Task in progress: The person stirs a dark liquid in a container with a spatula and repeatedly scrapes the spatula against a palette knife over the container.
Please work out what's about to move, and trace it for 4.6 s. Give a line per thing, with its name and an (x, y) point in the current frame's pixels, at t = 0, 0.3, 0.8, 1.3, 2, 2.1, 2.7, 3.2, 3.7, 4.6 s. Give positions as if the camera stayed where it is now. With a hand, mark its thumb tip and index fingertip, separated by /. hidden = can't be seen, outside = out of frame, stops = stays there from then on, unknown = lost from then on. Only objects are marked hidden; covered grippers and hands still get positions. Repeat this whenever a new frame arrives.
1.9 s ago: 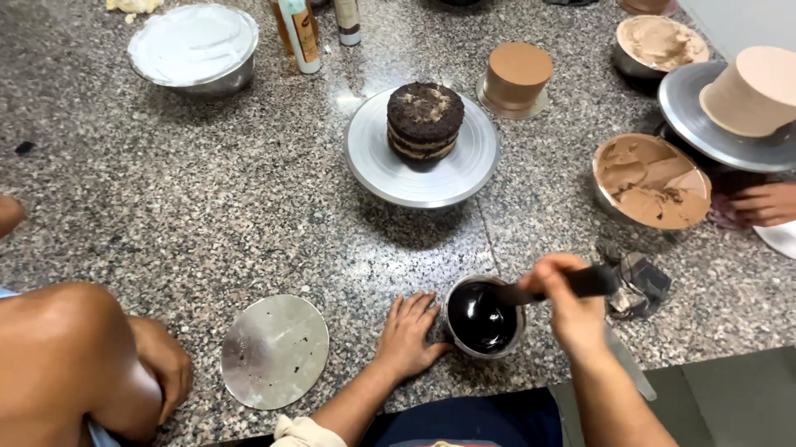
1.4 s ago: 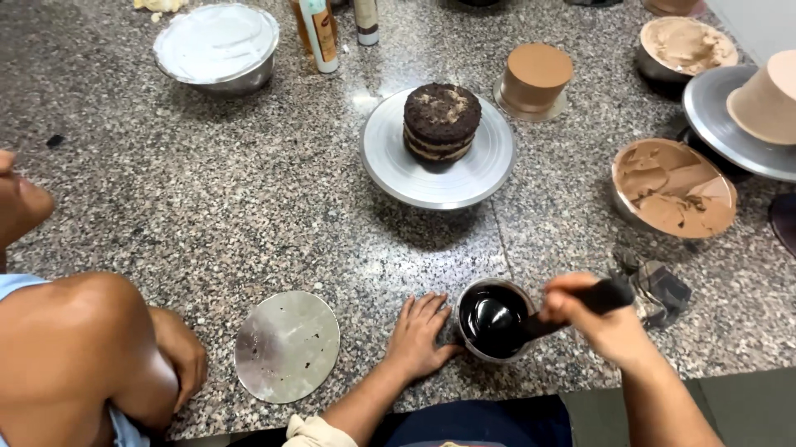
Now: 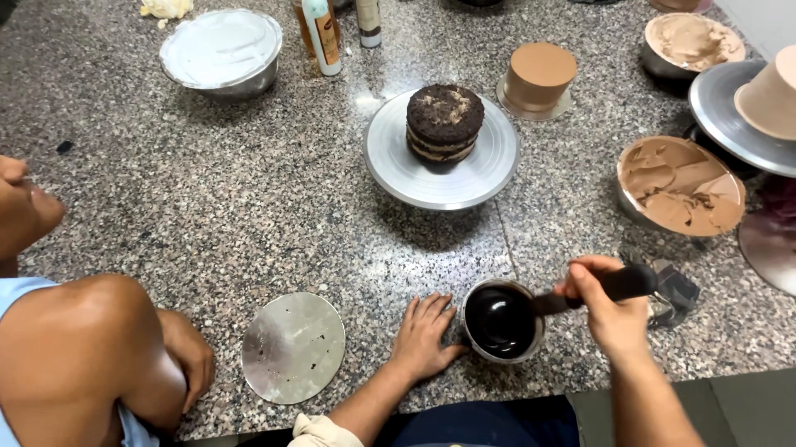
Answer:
black-handled metal spatula: (566, 299) (567, 307) (551, 316) (564, 299) (560, 299) (550, 318) (550, 314) (567, 301) (560, 325) (544, 297)
left hand: (466, 354)/(451, 307) (467, 354)/(452, 306) (467, 355)/(450, 307) (468, 355)/(453, 307) (470, 355)/(453, 308) (469, 355)/(453, 308) (467, 354)/(452, 308) (468, 355)/(454, 309) (467, 354)/(452, 307) (498, 283)/(491, 287)
right hand: (568, 279)/(563, 272) (570, 280)/(565, 272) (553, 302)/(548, 299) (569, 280)/(564, 276) (561, 289)/(556, 283) (549, 305)/(543, 301) (553, 301)/(547, 298) (571, 286)/(566, 284) (566, 296)/(559, 294) (550, 316)/(530, 296)

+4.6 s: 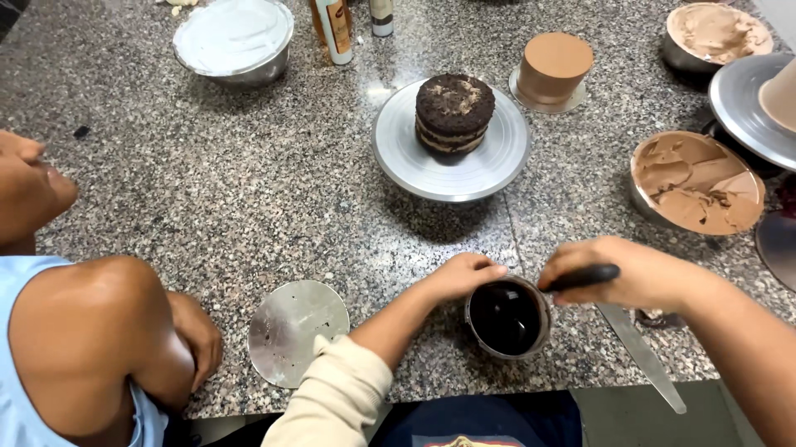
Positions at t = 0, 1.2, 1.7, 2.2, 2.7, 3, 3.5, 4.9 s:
small round container of dark liquid: (507, 317) (518, 338) (514, 331) stops
left hand: (504, 272)/(497, 276) (479, 315)/(466, 319) (485, 337)/(473, 334) (489, 295)/(475, 306) (524, 281)/(508, 287) (481, 347)/(480, 359) (494, 297)/(483, 300) (487, 346)/(484, 360)
right hand: (552, 306)/(534, 286) (558, 305)/(538, 284) (562, 302)/(540, 279) (564, 300)/(543, 280) (562, 299)/(541, 277) (566, 303)/(545, 285) stops

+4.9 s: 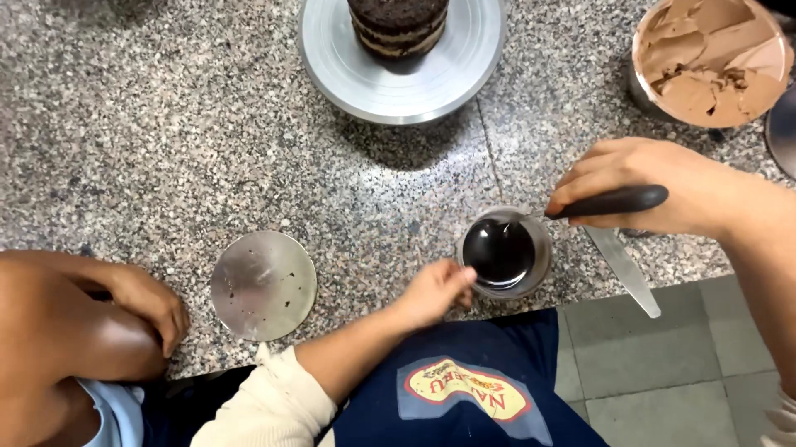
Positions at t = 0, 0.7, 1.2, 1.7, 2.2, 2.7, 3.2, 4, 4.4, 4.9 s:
small round container of dark liquid: (504, 252) (489, 243) (449, 216) (446, 203) (448, 205) (448, 206) (448, 208) (450, 204) stops
black-handled metal spatula: (551, 214) (544, 215) (508, 247) (535, 262) (521, 248) (609, 279) (522, 262) (612, 322) (513, 274) (559, 300)
left hand: (475, 268)/(472, 279) (460, 263)/(453, 265) (416, 230)/(414, 235) (413, 215)/(412, 219) (414, 215)/(413, 220) (416, 218)/(413, 222) (415, 219)/(414, 223) (415, 217)/(413, 220) (413, 214)/(410, 218) (411, 212)/(410, 216)
right hand: (570, 229)/(545, 203) (564, 235)/(541, 212) (540, 285)/(525, 264) (605, 319)/(557, 261) (547, 266)/(539, 250) (655, 327)/(648, 290) (570, 322)/(545, 279) (654, 359)/(646, 336) (559, 336)/(546, 293) (632, 382)/(596, 318)

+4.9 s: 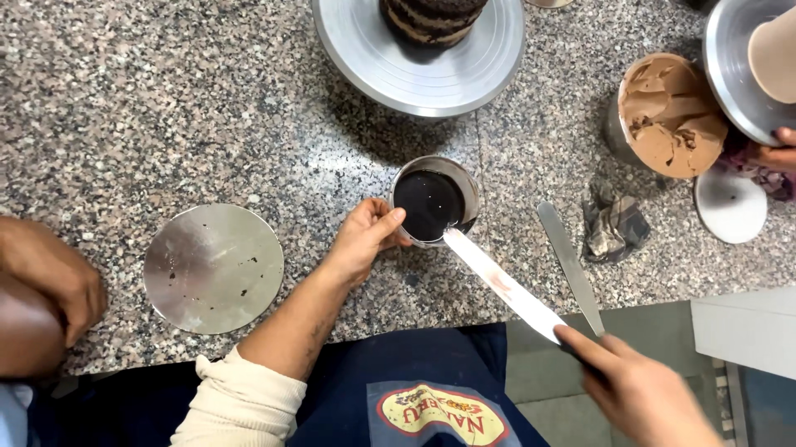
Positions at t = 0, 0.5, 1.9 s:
small round container of dark liquid: (434, 201) (430, 202) (312, 144)
black-handled metal spatula: (529, 308) (505, 300) (375, 148)
left hand: (399, 209)/(393, 214) (396, 209)/(390, 214) (269, 162)/(271, 166)
right hand: (587, 383)/(562, 325) (541, 331)/(521, 310) (535, 254)/(549, 228)

